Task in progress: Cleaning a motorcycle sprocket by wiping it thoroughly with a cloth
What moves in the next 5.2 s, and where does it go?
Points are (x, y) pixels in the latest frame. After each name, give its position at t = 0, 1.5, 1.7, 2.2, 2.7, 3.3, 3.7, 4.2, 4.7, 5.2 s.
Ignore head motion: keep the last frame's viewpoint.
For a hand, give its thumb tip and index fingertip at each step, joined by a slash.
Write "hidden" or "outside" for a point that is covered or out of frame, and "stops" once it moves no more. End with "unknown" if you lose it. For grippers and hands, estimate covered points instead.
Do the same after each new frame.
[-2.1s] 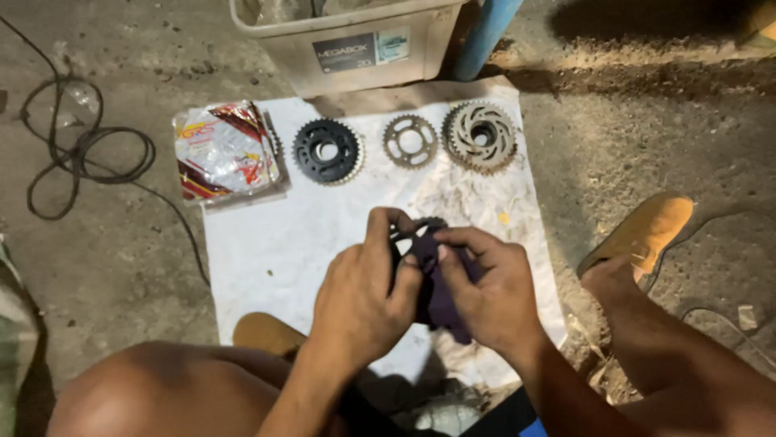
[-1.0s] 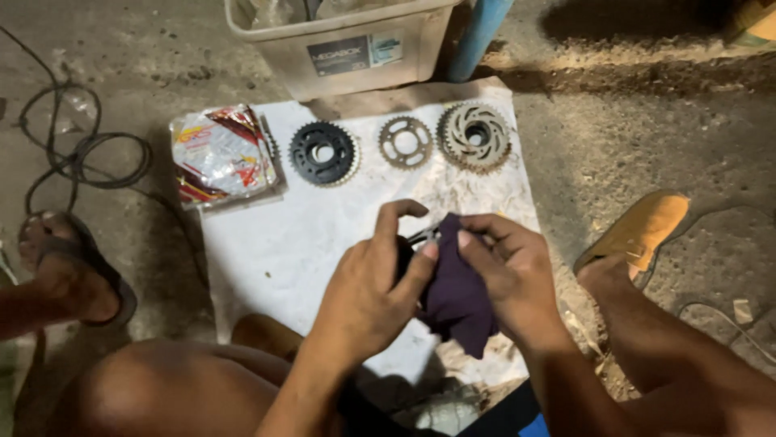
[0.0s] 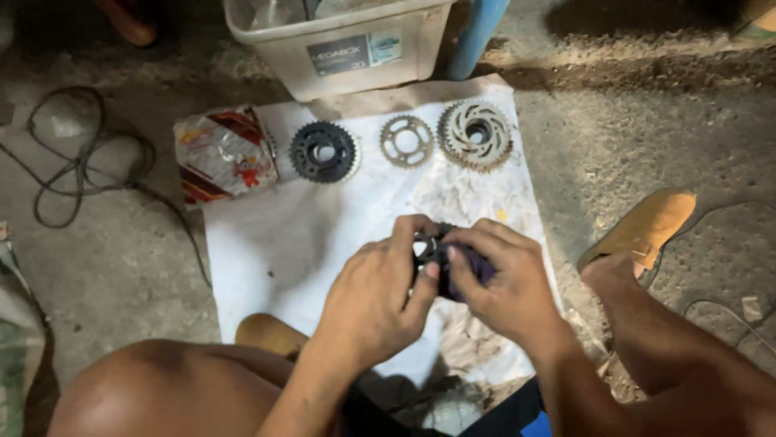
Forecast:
black toothed motorcycle sprocket: (428, 256) (420, 258) (413, 252) (414, 254) (412, 242) (411, 254) (416, 262) (414, 257) (416, 259) (423, 261)
dark purple cloth: (464, 268) (459, 276) (462, 275) (459, 281) (464, 273) (458, 281) (453, 278) (448, 278) stops
left hand: (430, 272)/(424, 229) (405, 278)/(417, 228) (396, 272)/(409, 222) (424, 254)/(408, 225) (407, 257)/(402, 211) (421, 264)/(409, 231) (427, 259)/(420, 235) (415, 254)/(410, 231) (408, 247)/(413, 238) (411, 252)/(422, 241)
right hand: (454, 259)/(446, 245) (446, 248)/(443, 241) (451, 268)/(442, 243) (445, 262)/(437, 245) (464, 237)/(462, 219) (442, 270)/(432, 255) (444, 251)/(448, 250) (438, 258)/(432, 241) (441, 266)/(436, 255) (437, 254)/(440, 262)

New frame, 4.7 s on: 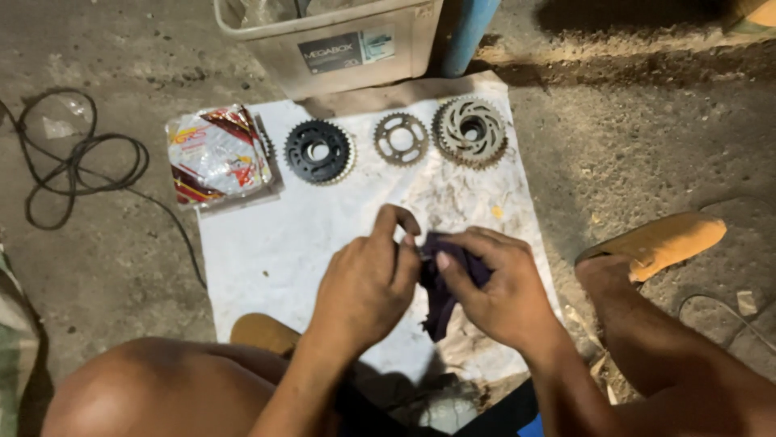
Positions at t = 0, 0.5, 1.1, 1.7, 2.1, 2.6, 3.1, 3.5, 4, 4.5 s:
dark purple cloth: (447, 277) (447, 276) (458, 272) (461, 276) (479, 270) (461, 268) (460, 268) (464, 275) (459, 268) (472, 277)
left hand: (408, 245)/(412, 236) (411, 250)/(421, 238) (435, 254)/(414, 237) (436, 266)/(411, 233) (412, 265)/(418, 224) (414, 270)/(420, 222) (421, 271)/(414, 211) (407, 269)/(418, 219) (429, 266)/(416, 229) (405, 269)/(421, 226)
right hand: (441, 263)/(436, 253) (436, 251)/(439, 259) (452, 258)/(439, 243) (449, 261)/(438, 253) (491, 227)/(482, 220) (450, 261)/(444, 245) (454, 269)/(446, 252) (471, 243)/(460, 226) (449, 262)/(444, 249) (475, 245)/(464, 234)

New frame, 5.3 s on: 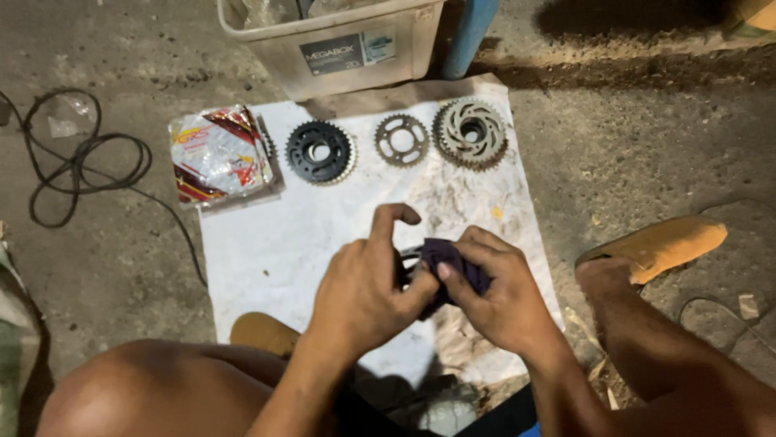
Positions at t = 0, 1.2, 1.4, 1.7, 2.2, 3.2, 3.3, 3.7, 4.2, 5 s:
black toothed motorcycle sprocket: (412, 267) (415, 261) (413, 266) (418, 279) (419, 283) (414, 269) (425, 276) (414, 274) (413, 283) (414, 271)
dark purple cloth: (451, 269) (464, 282) (465, 274) (467, 284) (461, 285) (457, 269) (462, 269) (455, 275) (460, 277) (462, 271)
left hand: (429, 270)/(407, 218) (418, 267)/(410, 221) (422, 273)/(418, 230) (432, 285)/(419, 247) (432, 286)/(429, 241) (431, 266)/(426, 234) (436, 277)/(421, 237) (428, 270)/(406, 231) (426, 278)/(409, 233) (434, 277)/(418, 230)
right hand: (443, 273)/(435, 265) (463, 263)/(454, 250) (451, 268)/(446, 266) (455, 271)/(450, 271) (453, 260)/(460, 280) (450, 263)/(451, 271) (454, 263)/(457, 271) (444, 270)/(439, 270) (453, 286)/(449, 283) (453, 282)/(451, 277)

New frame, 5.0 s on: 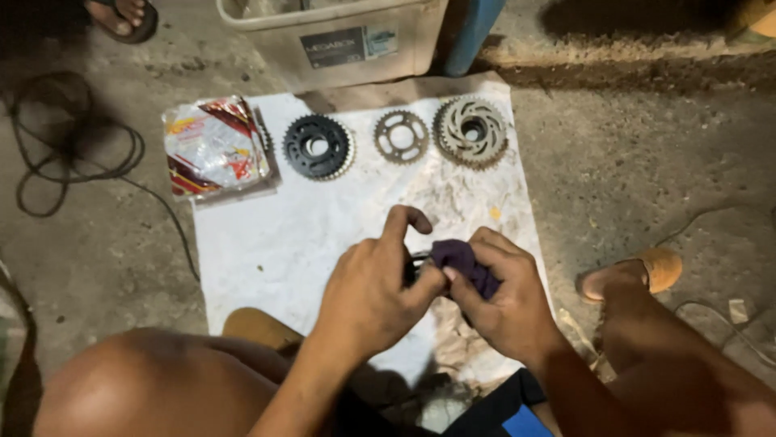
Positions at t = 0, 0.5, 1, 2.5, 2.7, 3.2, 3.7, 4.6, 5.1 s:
black toothed motorcycle sprocket: (415, 267) (424, 269) (434, 270) (431, 274) (432, 274) (431, 274) (427, 268) (425, 267) (419, 271)
dark purple cloth: (463, 267) (465, 267) (488, 283) (487, 272) (486, 279) (486, 280) (485, 276) (497, 273) (484, 274)
left hand: (436, 273)/(420, 225) (441, 276)/(427, 234) (432, 276)/(439, 231) (430, 276)/(435, 234) (435, 279)/(436, 234) (443, 283)/(428, 234) (457, 279)/(440, 223) (446, 281)/(431, 227) (456, 284)/(437, 228)
right hand: (453, 278)/(452, 273) (455, 269)/(463, 279) (476, 277)/(476, 273) (476, 273)/(467, 268) (480, 278)/(466, 272) (477, 280)/(465, 272) (470, 281)/(465, 276) (493, 275)/(485, 252) (473, 289)/(470, 282)

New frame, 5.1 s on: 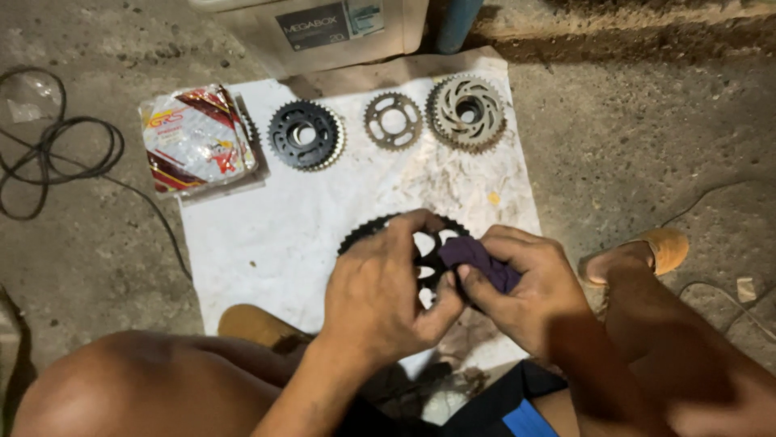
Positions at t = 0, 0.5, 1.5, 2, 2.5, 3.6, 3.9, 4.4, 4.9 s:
black toothed motorcycle sprocket: (410, 265) (427, 260) (441, 258) (438, 261) (444, 253) (435, 252) (433, 256) (413, 264) (423, 254)
dark purple cloth: (478, 265) (498, 276) (493, 262) (490, 275) (486, 250) (488, 271) (486, 264) (469, 264) (490, 264)
left hand: (449, 277)/(427, 219) (440, 275)/(419, 210) (447, 270)/(446, 228) (460, 262)/(432, 236) (456, 265)/(443, 231) (439, 266)/(439, 228) (444, 267)/(438, 229) (441, 273)/(425, 235) (417, 273)/(410, 228)
right hand: (467, 280)/(464, 273) (483, 277)/(473, 258) (477, 257)/(475, 252) (476, 257)/(461, 249) (471, 265)/(463, 257) (496, 262)/(478, 230) (476, 282)/(469, 241) (465, 283)/(456, 261) (487, 250)/(481, 230)

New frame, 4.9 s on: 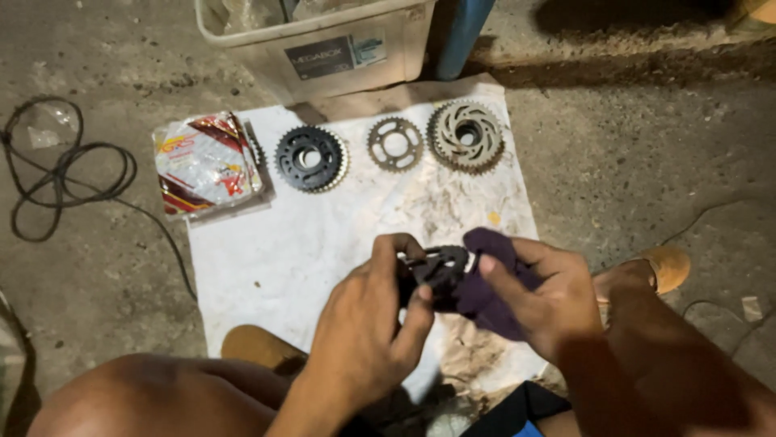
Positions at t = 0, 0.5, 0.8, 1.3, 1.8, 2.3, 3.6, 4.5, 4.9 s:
black toothed motorcycle sprocket: (426, 277) (423, 293) (424, 290) (422, 288) (422, 292) (420, 289) (432, 289) (428, 280) (419, 282)
dark purple cloth: (492, 284) (468, 286) (473, 299) (480, 300) (477, 301) (467, 286) (494, 302) (485, 295) (470, 295)
left hand: (420, 296)/(412, 251) (432, 302)/(421, 260) (428, 300)/(417, 252) (424, 299)/(412, 246) (423, 304)/(412, 252) (427, 294)/(409, 252) (453, 310)/(435, 260) (447, 292)/(423, 241) (430, 292)/(414, 246)
right hand: (489, 270)/(482, 249) (468, 296)/(456, 288) (463, 298)/(450, 286) (474, 290)/(458, 270) (472, 301)/(459, 290) (469, 288)/(454, 273) (487, 300)/(473, 299) (470, 291)/(459, 293) (459, 291)/(445, 276)

